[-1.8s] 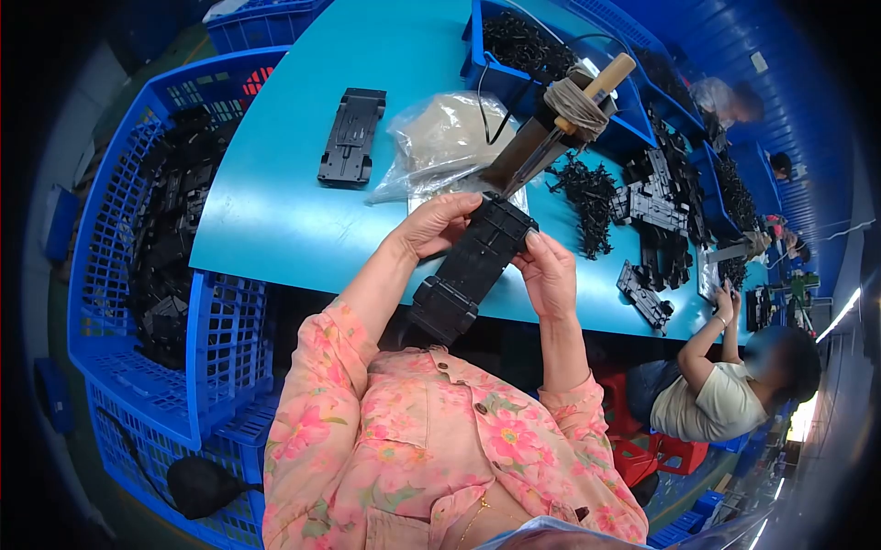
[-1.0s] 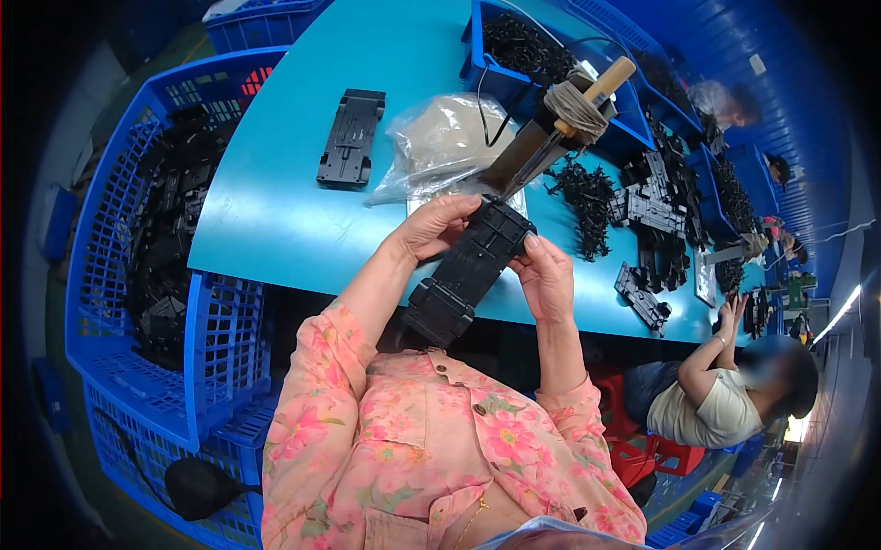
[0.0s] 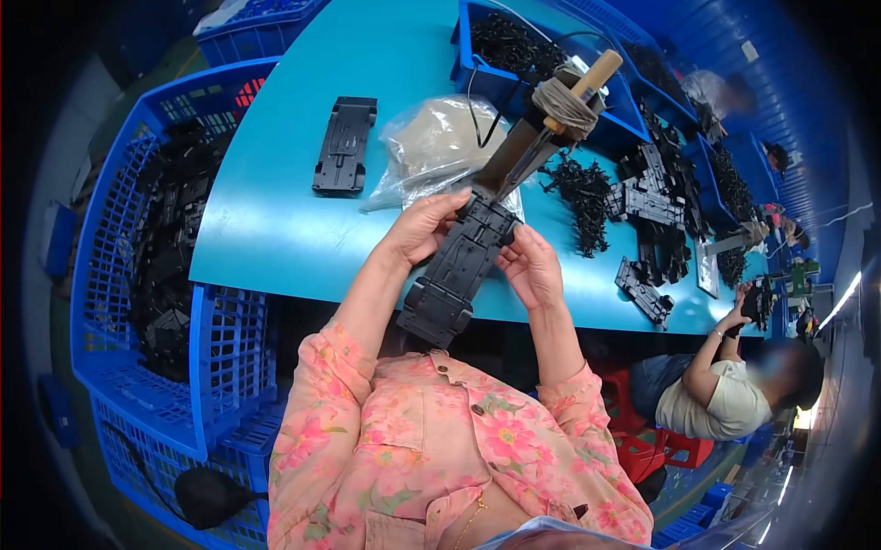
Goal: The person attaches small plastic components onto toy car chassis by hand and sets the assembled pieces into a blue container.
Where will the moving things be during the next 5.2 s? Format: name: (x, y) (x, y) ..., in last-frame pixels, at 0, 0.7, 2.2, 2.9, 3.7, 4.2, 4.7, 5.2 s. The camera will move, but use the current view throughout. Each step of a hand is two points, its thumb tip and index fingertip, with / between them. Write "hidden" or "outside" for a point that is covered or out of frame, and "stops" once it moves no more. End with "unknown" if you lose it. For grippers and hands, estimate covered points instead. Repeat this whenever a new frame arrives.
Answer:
black toy car chassis: (458, 269) (441, 258) (440, 261) (437, 262) (436, 261) (436, 261) (458, 261) (480, 256)
left hand: (463, 191)/(472, 204) (441, 180)/(454, 191) (441, 181)/(453, 194) (439, 178)/(454, 193) (442, 178)/(455, 191) (440, 178)/(457, 193) (457, 185)/(465, 197) (487, 176)/(489, 194)
right hand: (520, 229)/(511, 227) (505, 216)/(503, 225) (507, 217)/(501, 225) (505, 217)/(495, 219) (504, 218)/(495, 219) (505, 218)/(493, 220) (515, 216)/(508, 216) (543, 212)/(530, 209)

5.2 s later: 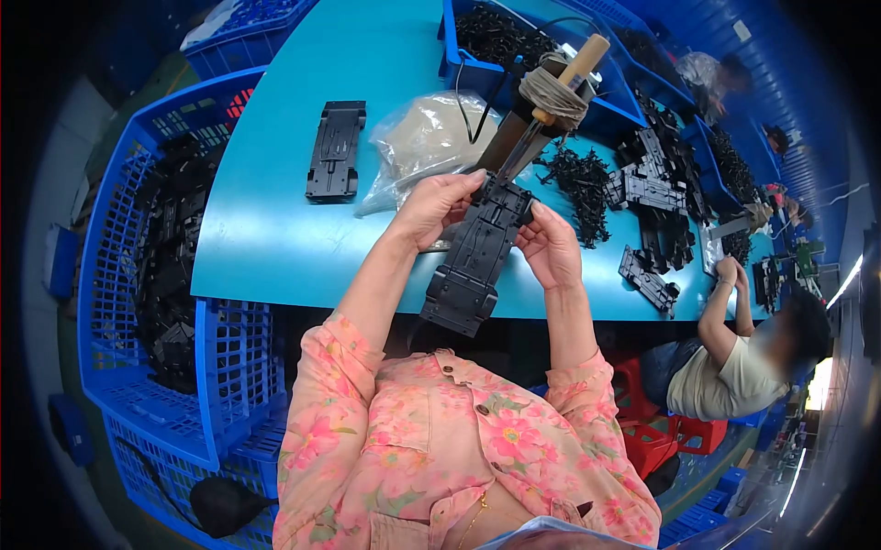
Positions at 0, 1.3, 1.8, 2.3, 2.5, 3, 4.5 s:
black toy car chassis: (478, 254) (476, 255) (475, 256) (476, 256) (476, 256) (474, 256) (445, 243)
left hand: (479, 172)/(483, 190) (480, 172)/(485, 189) (480, 172)/(484, 190) (480, 172)/(487, 190) (479, 173)/(485, 191) (480, 171)/(486, 191) (443, 165)/(455, 177)

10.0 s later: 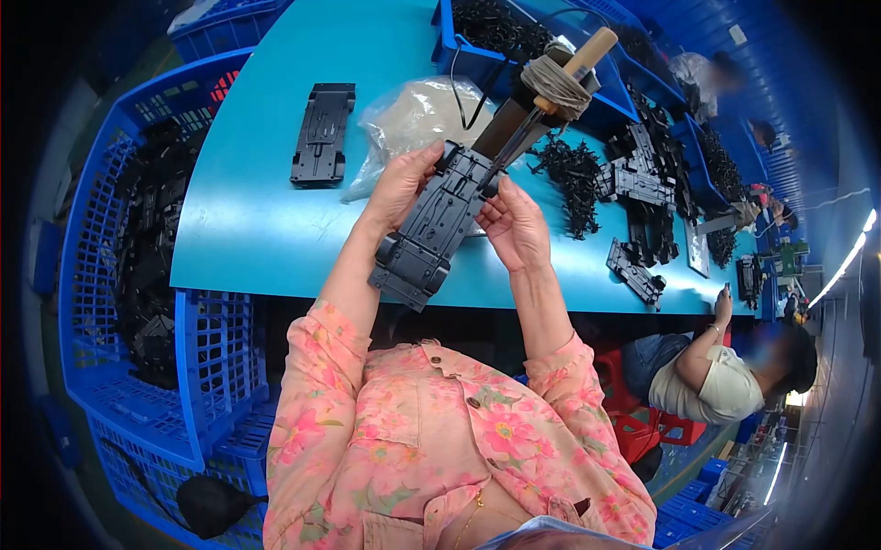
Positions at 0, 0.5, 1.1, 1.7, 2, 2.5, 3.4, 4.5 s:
black toy car chassis: (435, 224) (435, 225) (435, 225) (447, 279) (610, 230) (642, 187) stops
black toy car chassis: (324, 133) (324, 133) (324, 133) (324, 133) (324, 133) (324, 133) (296, 199) (364, 270)
small black plastic component: hidden hidden hidden hidden hidden hidden (593, 234) (529, 261)
left hand: (437, 143)/(454, 158) (437, 142)/(456, 157) (436, 142)/(454, 160) (433, 153)/(449, 168) (430, 148)/(444, 161) (435, 157)/(442, 166) (294, 206)/(296, 189) (378, 276)/(369, 247)
right hand: (508, 180)/(492, 180) (508, 180)/(491, 182) (509, 181)/(491, 180) (517, 237)/(511, 239) (660, 269)/(655, 260) (675, 211)/(669, 204) (594, 237)/(601, 226) (543, 259)/(539, 257)

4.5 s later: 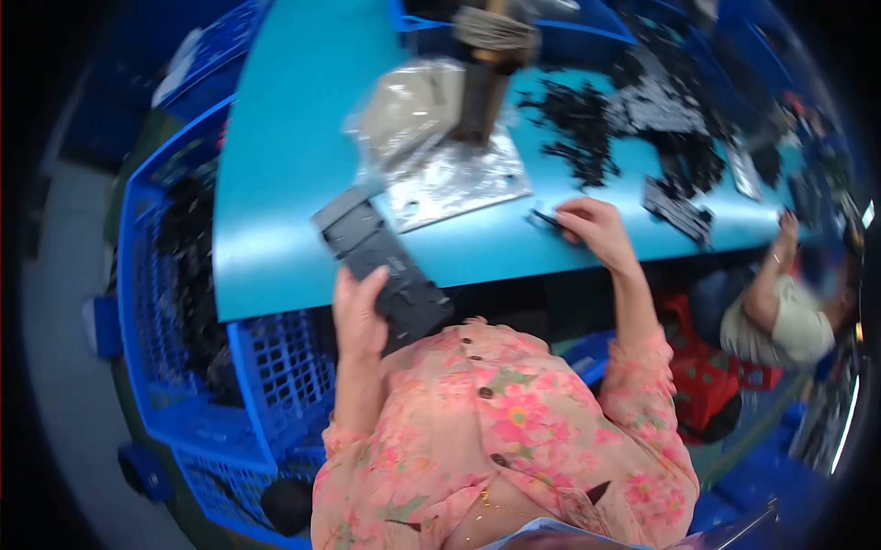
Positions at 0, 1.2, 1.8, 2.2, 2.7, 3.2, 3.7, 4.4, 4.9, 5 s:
black toy car chassis: (381, 268) (372, 269) (422, 271) (439, 323) (466, 301) (470, 288) stops
small black plastic component: (548, 221) (527, 246) (521, 251) (488, 275) (483, 241) (484, 225) stops
left hand: (385, 273)/(373, 248) (370, 285)/(359, 263) (452, 320)/(446, 278) (462, 302)/(482, 260) (471, 275)/(476, 240) (480, 256)/(482, 218) (486, 252)/(488, 217) (491, 251)/(494, 226) stops
right hand: (561, 216)/(558, 214) (522, 256)/(524, 237) (520, 254)/(510, 254) (495, 282)/(488, 274) (495, 248)/(492, 231) (495, 232)/(494, 219) stops

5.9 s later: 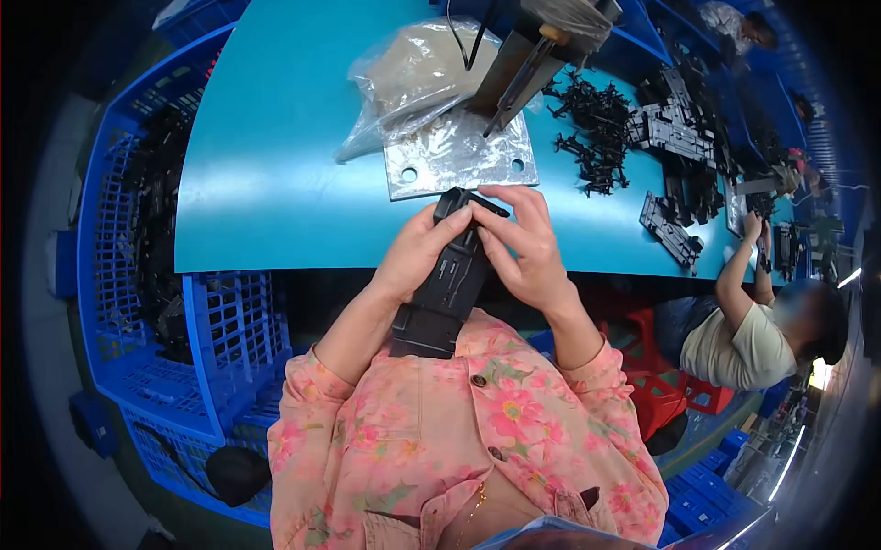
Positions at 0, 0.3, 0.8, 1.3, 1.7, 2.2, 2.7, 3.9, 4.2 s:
black toy car chassis: (449, 274) (443, 277) (444, 278) (444, 280) (443, 279) (444, 276) (441, 279) (450, 233) (466, 252)
small black plastic component: (469, 213) (475, 223) (479, 227) (480, 234) (479, 232) (483, 231) (481, 234) hidden hidden
left hand: (464, 210)/(473, 214) (460, 213)/(467, 220) (464, 213)/(472, 221) (466, 218)/(474, 227) (466, 217)/(472, 224) (463, 222)/(468, 217) (461, 227)/(467, 220) (464, 245)/(458, 179) (451, 195)/(438, 157)
right hand: (489, 232)/(481, 210) (503, 239)/(498, 210) (495, 244)/(493, 220) (493, 249)/(493, 229) (494, 244)/(493, 224) (495, 242)/(498, 224) (493, 246)/(497, 232) (466, 220)/(449, 202) (513, 193)/(482, 191)

